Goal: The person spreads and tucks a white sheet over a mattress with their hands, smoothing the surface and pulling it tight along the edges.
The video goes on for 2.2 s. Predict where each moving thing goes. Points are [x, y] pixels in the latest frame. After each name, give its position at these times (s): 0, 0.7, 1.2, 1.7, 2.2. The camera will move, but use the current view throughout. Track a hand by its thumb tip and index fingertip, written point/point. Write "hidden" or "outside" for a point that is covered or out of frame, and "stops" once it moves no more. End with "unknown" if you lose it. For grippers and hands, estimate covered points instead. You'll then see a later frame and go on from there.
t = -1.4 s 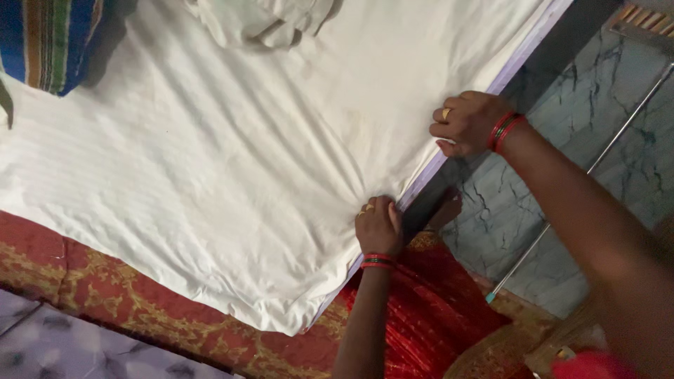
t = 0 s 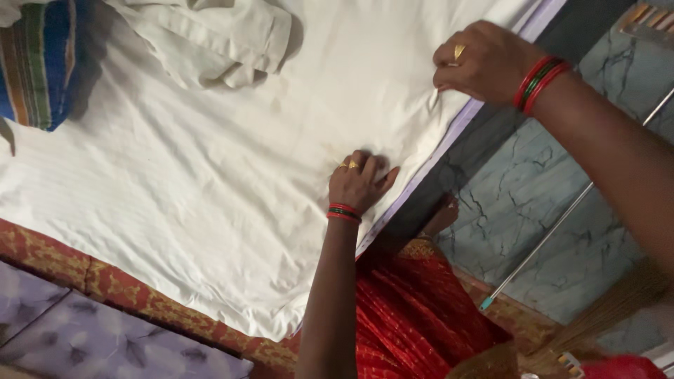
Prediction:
white bed sheet: [290, 168] [289, 155] [306, 139] [314, 130] [312, 128]
left hand: [396, 166]/[377, 165] [395, 171]/[378, 167] [416, 133]/[392, 109] [421, 103]/[419, 101] [417, 101]/[416, 99]
right hand: [445, 89]/[448, 76] [445, 120]/[464, 104] [451, 111]/[462, 105] [450, 121]/[460, 106] [537, 17]/[552, 7]

